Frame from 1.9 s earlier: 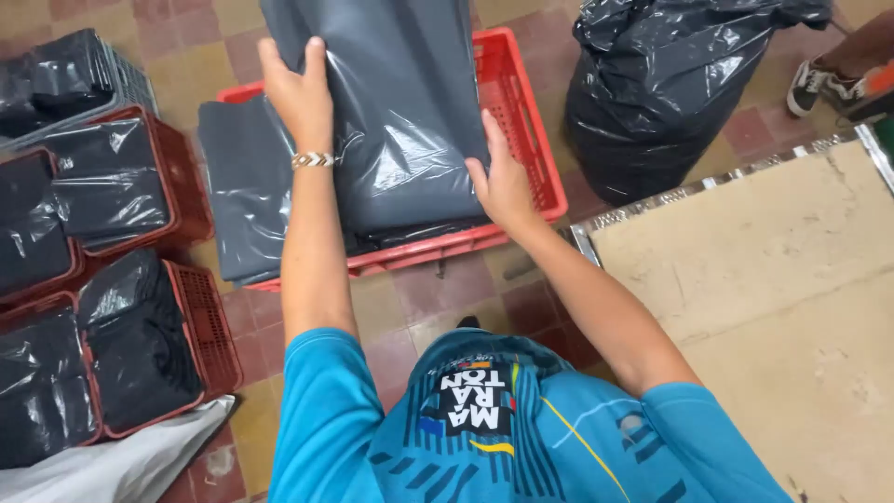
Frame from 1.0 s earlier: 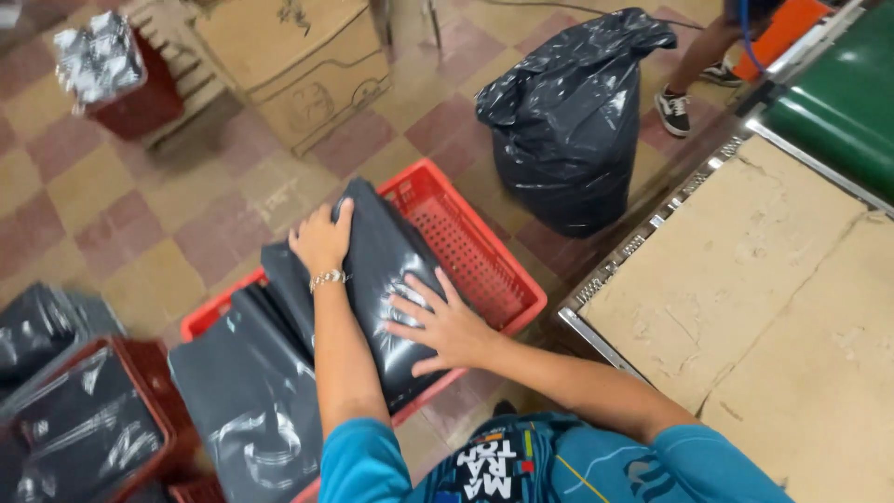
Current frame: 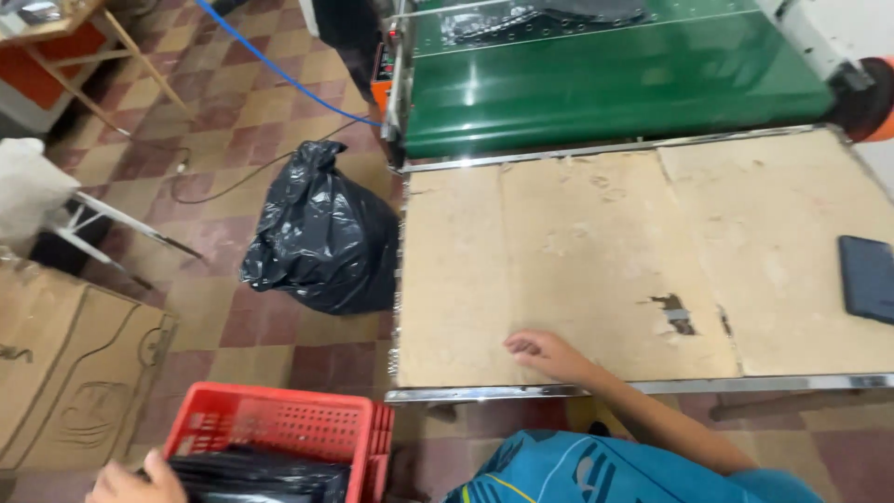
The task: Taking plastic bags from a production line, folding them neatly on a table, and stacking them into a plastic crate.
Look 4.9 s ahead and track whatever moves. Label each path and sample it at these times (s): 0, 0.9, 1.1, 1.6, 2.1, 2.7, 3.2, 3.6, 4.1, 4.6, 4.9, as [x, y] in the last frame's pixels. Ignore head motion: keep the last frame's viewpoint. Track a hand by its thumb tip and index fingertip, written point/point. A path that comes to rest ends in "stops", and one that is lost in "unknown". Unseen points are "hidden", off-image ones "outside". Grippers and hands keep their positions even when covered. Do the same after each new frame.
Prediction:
left hand: [149, 452]/[124, 471] [591, 276]/[576, 260] [592, 276]/[579, 260] [590, 279]/[578, 262] [591, 276]/[579, 259] [591, 275]/[578, 258] [590, 274]/[578, 258] [591, 275]/[578, 259] [586, 223]/[573, 221] [571, 154]/[574, 164] [544, 132]/[555, 140]
right hand: [515, 355]/[504, 347] [729, 305]/[735, 278] [712, 302]/[723, 274] [712, 300]/[722, 274] [712, 265]/[721, 246] [708, 260]/[717, 241] [710, 259]/[718, 241] [711, 259]/[719, 242] [709, 261]/[720, 241] [712, 263]/[723, 240] [710, 271]/[721, 247]

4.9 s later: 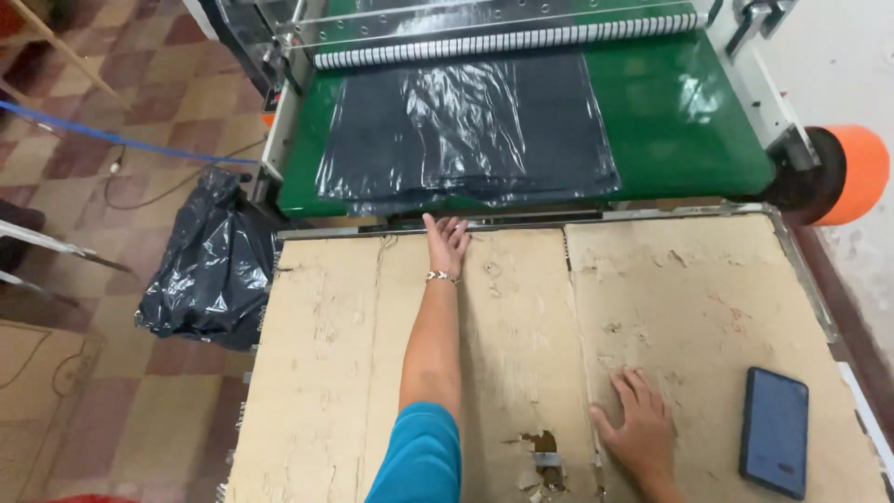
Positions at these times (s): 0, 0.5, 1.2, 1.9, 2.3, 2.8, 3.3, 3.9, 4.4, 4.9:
bunch of black plastic bags: [468, 119] [478, 201] outside [476, 324] [465, 345] [471, 374] [491, 426] [481, 369] [476, 308] [483, 297]
left hand: [424, 217]/[448, 216] [403, 295]/[408, 288] outside [325, 367]/[288, 365] [305, 424]/[305, 432] [305, 439]/[308, 442] outside [424, 381]/[408, 345] [439, 286]/[430, 264] [457, 294]/[455, 262]
right hand: [594, 411]/[613, 378] [609, 405]/[618, 379] outside [642, 336]/[668, 321] [646, 403]/[670, 365] [645, 418]/[666, 407] outside/[729, 486] [536, 391]/[549, 354] [607, 217]/[640, 198] [609, 221]/[624, 202]

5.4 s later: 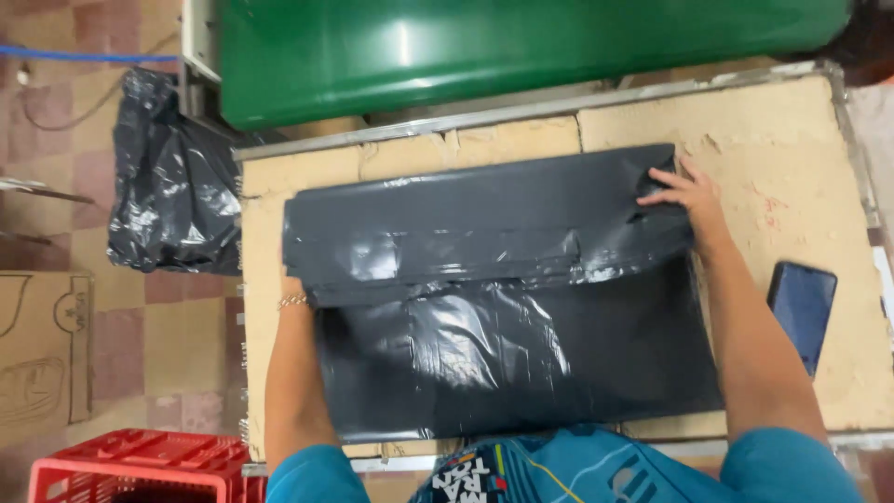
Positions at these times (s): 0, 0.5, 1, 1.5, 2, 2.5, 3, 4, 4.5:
bunch of black plastic bags: [500, 296] [499, 298] [515, 295] [498, 293] [493, 321] [493, 320] [493, 308] [538, 369] [599, 313]
left hand: [297, 237]/[300, 221] [417, 210]/[404, 176] [325, 193]/[323, 192] [260, 247]/[255, 242] [334, 389]/[328, 381] [510, 304]/[499, 267] [371, 323]/[329, 299] [525, 358]/[520, 359] [501, 326]/[499, 333]
right hand: [662, 193]/[651, 190] [525, 209]/[529, 163] [643, 149]/[644, 142] [700, 188]/[714, 176] [683, 369]/[678, 359] [481, 301]/[488, 261] [620, 265]/[654, 226] [502, 441]/[491, 426] [624, 380]/[586, 370]

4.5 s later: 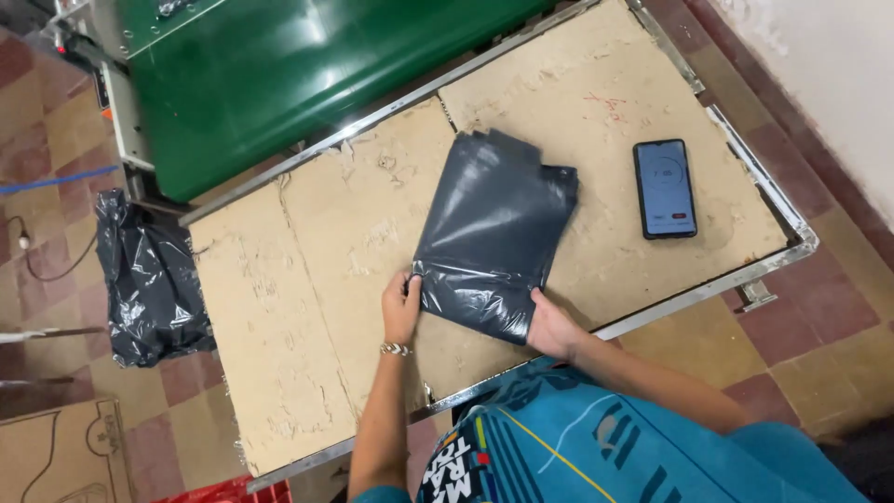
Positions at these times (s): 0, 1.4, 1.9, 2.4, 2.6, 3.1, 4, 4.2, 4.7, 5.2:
bunch of black plastic bags: [492, 238] [471, 292] outside outside outside outside outside outside outside hidden
left hand: [416, 276]/[418, 284] [425, 279]/[417, 274] outside outside outside outside outside outside outside outside
right hand: [530, 285]/[502, 291] [476, 213]/[487, 184] [292, 422]/[283, 429] outside outside outside outside outside outside [490, 458]/[476, 450]

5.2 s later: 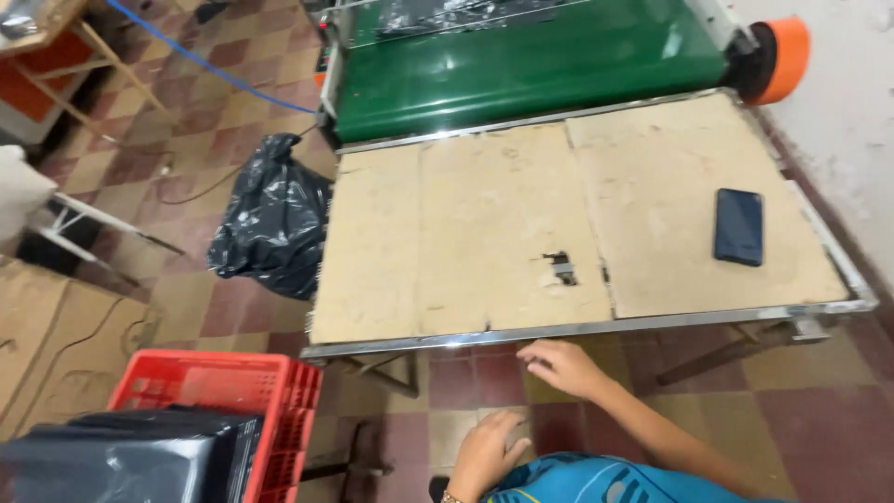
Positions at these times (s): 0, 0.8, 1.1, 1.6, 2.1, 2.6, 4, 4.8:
left hand: [526, 442]/[524, 422] [510, 319]/[507, 307] [461, 251]/[460, 245] [444, 227]/[444, 230] [445, 226]/[444, 229] [444, 226]/[444, 229] [481, 145]/[478, 151] [443, 118]/[449, 130]
right hand: [531, 366]/[519, 357] [614, 237]/[616, 223] [599, 224]/[611, 211] [590, 207]/[611, 194] [596, 204]/[612, 193] [597, 206]/[611, 194] stops

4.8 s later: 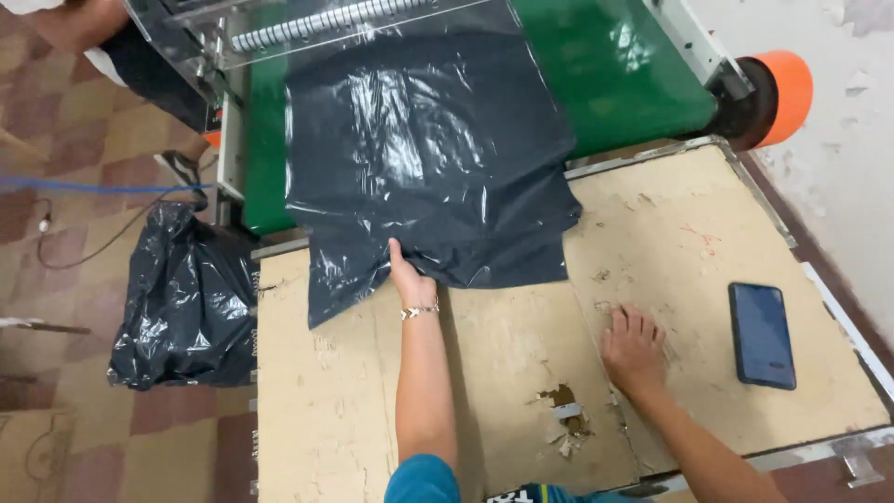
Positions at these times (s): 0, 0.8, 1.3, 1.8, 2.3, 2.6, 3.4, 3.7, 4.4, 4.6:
bunch of black plastic bags: [426, 154] outside [435, 415] [413, 373] [449, 374] [460, 382] [467, 243] [461, 236] [456, 304] [475, 343]
left hand: [393, 233]/[403, 236] outside [285, 241]/[231, 211] [319, 409]/[289, 424] [309, 501]/outside [401, 424]/[382, 404] [467, 297]/[453, 271] [449, 281]/[438, 252] [310, 338]/[305, 314] [278, 325]/[271, 311]
right hand: [609, 330]/[615, 310] [678, 423]/[670, 427] [611, 249]/[619, 236] [617, 334]/[629, 320] [671, 403]/[684, 399] [568, 412]/[572, 385] [554, 181]/[585, 159] [553, 187]/[556, 174] [605, 263]/[592, 264] [633, 259]/[603, 257]

